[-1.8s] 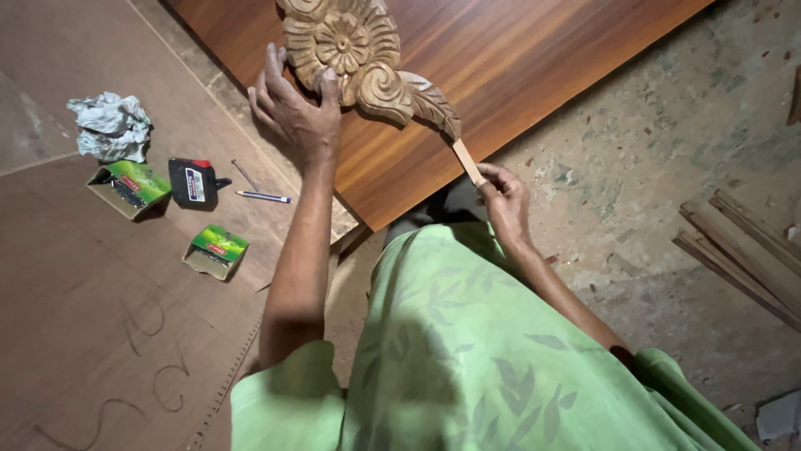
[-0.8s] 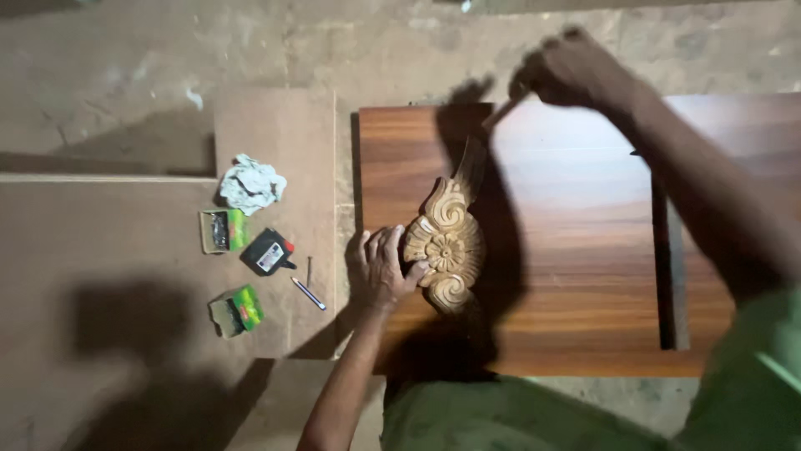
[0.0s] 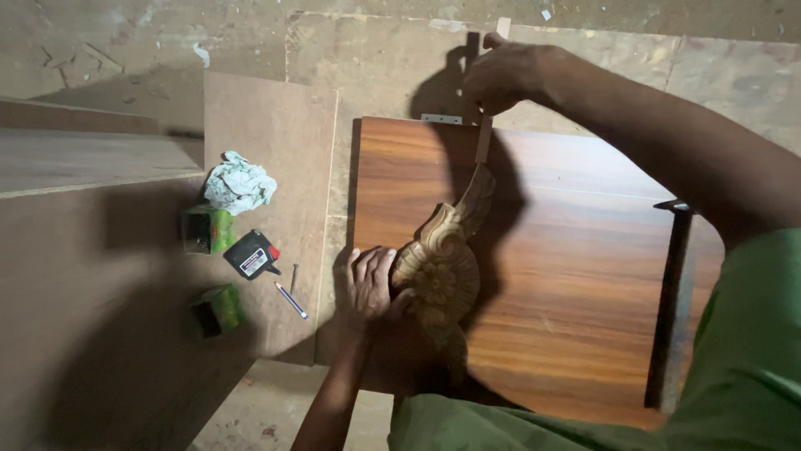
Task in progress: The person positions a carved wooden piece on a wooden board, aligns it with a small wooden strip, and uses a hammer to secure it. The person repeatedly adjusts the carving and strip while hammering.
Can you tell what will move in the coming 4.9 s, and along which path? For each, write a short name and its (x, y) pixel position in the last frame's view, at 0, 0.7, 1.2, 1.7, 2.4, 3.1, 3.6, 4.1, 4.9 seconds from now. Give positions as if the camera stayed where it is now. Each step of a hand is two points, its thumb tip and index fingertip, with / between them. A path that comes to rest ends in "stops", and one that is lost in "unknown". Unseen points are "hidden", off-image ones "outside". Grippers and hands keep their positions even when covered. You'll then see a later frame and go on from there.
small thin wooden strip: (489, 100) (487, 104) (491, 98) (477, 347) (386, 421) (385, 426) (390, 416) stops
left hand: (418, 288)/(389, 248) (418, 288)/(388, 249) (409, 292)/(382, 251) (391, 306)/(369, 269) (339, 405)/(328, 387) (343, 408)/(329, 391) (345, 408)/(332, 394) (346, 407)/(333, 393) (345, 404)/(330, 387)
right hand: (488, 110)/(487, 120) (485, 107)/(489, 118) (500, 86)/(485, 91) (481, 366)/(489, 357) (382, 448)/(370, 429) (408, 450)/(402, 439) (459, 449)/(465, 431) outside/(465, 434) outside/(445, 446)

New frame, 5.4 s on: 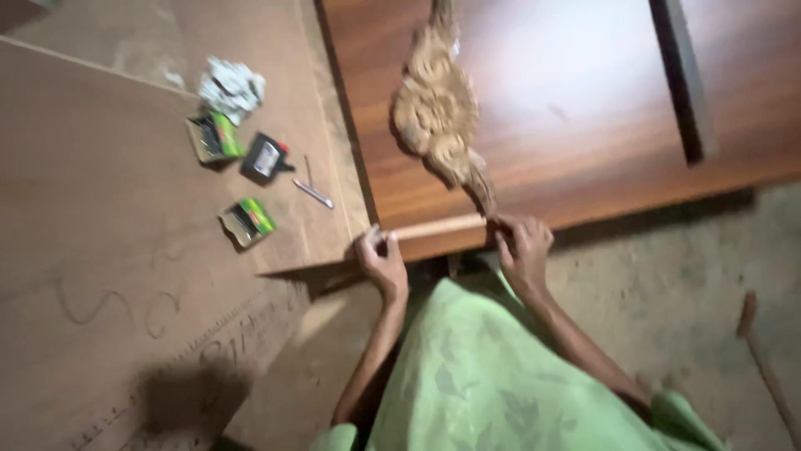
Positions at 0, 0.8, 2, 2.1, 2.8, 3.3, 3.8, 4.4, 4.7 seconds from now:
carved wooden floral ornament: (434, 111) (434, 111) (436, 113) (435, 112) (439, 111) (441, 103) (431, 89) (430, 80) (431, 82)
small thin wooden strip: (431, 228) (420, 212) (493, 247) (493, 248) (495, 249) (516, 246) outside outside outside
left hand: (391, 235)/(377, 227) (408, 207)/(395, 184) (438, 150)/(414, 117) (438, 149)/(414, 116) (437, 149)/(411, 117) (435, 145)/(407, 108) (433, 129)/(391, 88) (425, 124)/(391, 89) (425, 125)/(392, 89)
right hand: (499, 235)/(500, 220) (438, 228)/(435, 213) (495, 248)/(495, 247) (495, 248)/(495, 247) (497, 249)/(496, 247) (518, 240)/(517, 236) (461, 8)/outside (453, 3)/outside (454, 4)/outside

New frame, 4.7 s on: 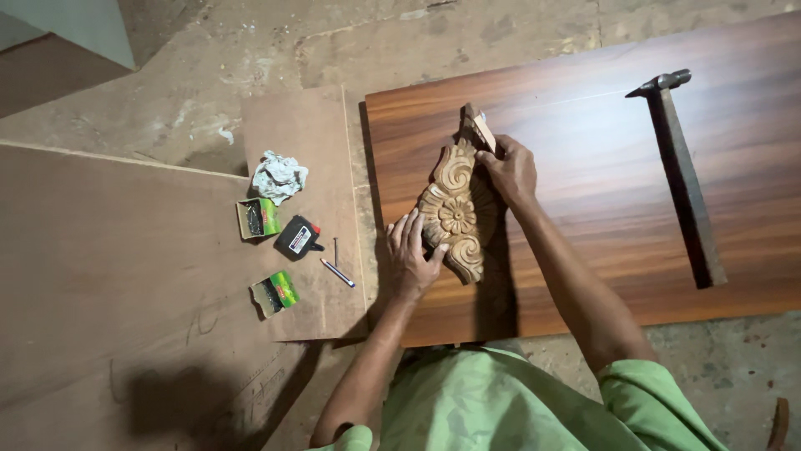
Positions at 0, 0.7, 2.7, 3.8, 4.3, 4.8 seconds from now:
small thin wooden strip: (486, 133) (400, 108) hidden hidden hidden hidden
left hand: (446, 246)/(419, 214) (360, 129)/(341, 123) unknown
right hand: (480, 153)/(489, 136) (385, 116)/(375, 107) (507, 251)/(515, 238) (481, 318)/(499, 304) (481, 323)/(503, 299) (495, 324)/(515, 304)

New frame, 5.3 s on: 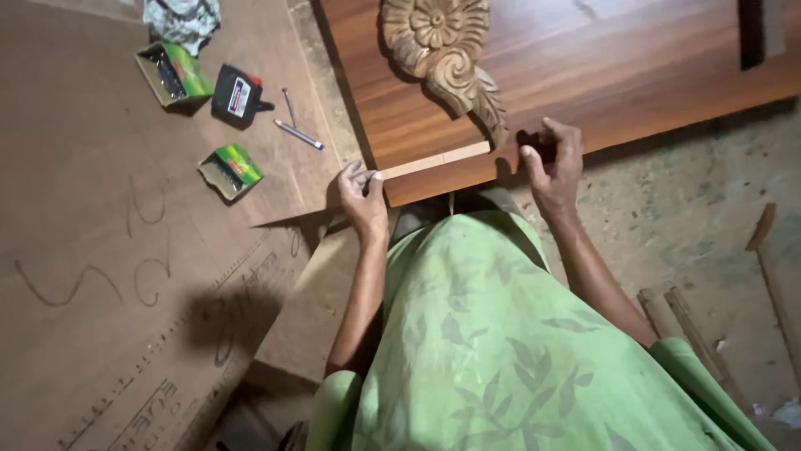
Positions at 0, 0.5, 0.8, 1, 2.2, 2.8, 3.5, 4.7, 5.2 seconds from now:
small thin wooden strip: (428, 163) (433, 160) (434, 159) (433, 160) (438, 166) (438, 163) (418, 184) (516, 169) (520, 172)
left hand: (375, 173)/(355, 160) (381, 171)/(357, 157) (384, 170)/(359, 158) (383, 170)/(359, 159) (386, 176)/(358, 160) (386, 174)/(362, 158) (367, 198)/(337, 170) (416, 64)/(380, 25) (415, 63)/(376, 24)
right hand: (525, 148)/(545, 121) (513, 160)/(528, 138) (506, 164)/(519, 140) (506, 165)/(518, 140) (482, 179)/(484, 151) (509, 168)/(512, 139) (431, 195)/(421, 170) (518, 171)/(517, 158) (524, 176)/(521, 163)

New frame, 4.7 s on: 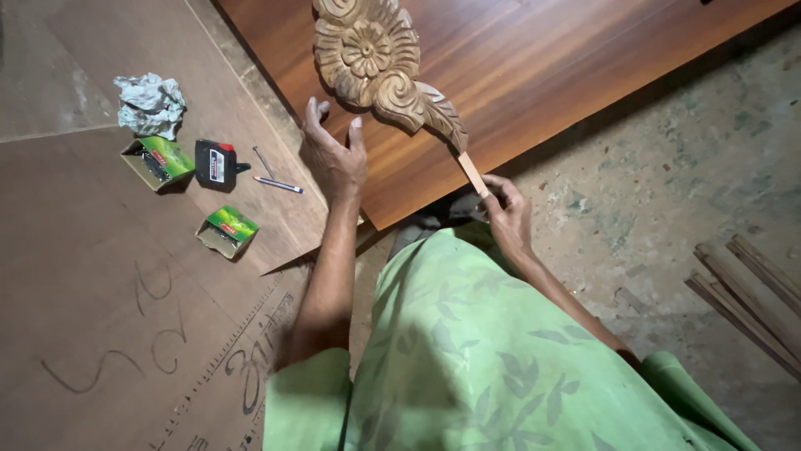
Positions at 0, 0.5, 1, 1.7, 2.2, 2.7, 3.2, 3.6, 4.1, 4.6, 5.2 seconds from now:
small thin wooden strip: (482, 190) (489, 191) outside outside outside outside (510, 166) (497, 164) stops
left hand: (358, 121)/(312, 99) (356, 120)/(307, 99) (337, 93)/(284, 77) (350, 75)/(305, 67) (349, 79)/(307, 71) (354, 72)/(312, 53) (375, 77)/(340, 46) stops
right hand: (484, 192)/(482, 179) (492, 195)/(488, 182) outside outside outside outside (515, 168)/(511, 157) (500, 166)/(498, 154) stops

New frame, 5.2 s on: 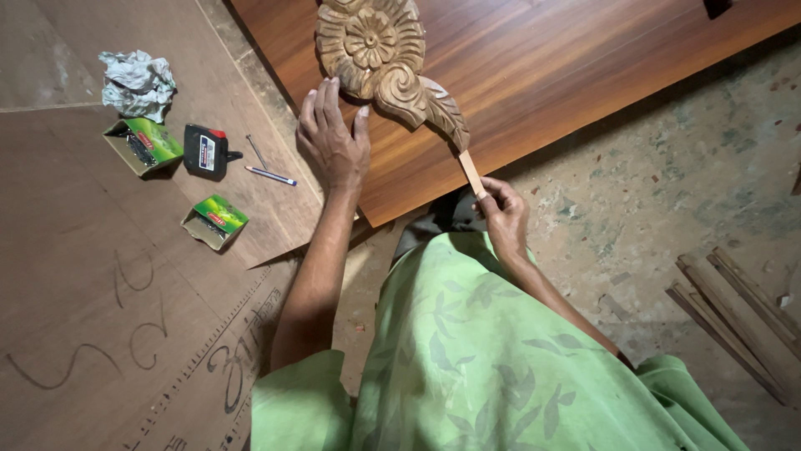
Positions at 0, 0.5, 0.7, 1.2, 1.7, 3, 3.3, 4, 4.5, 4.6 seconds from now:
small thin wooden strip: (479, 190) (510, 189) (541, 91) outside outside outside outside (523, 168) (512, 165) (513, 166)
right hand: (482, 192)/(479, 181) (513, 186)/(509, 172) (550, 93)/(544, 79) outside outside outside outside (526, 172)/(521, 160) (515, 166)/(511, 156) (517, 171)/(513, 159)

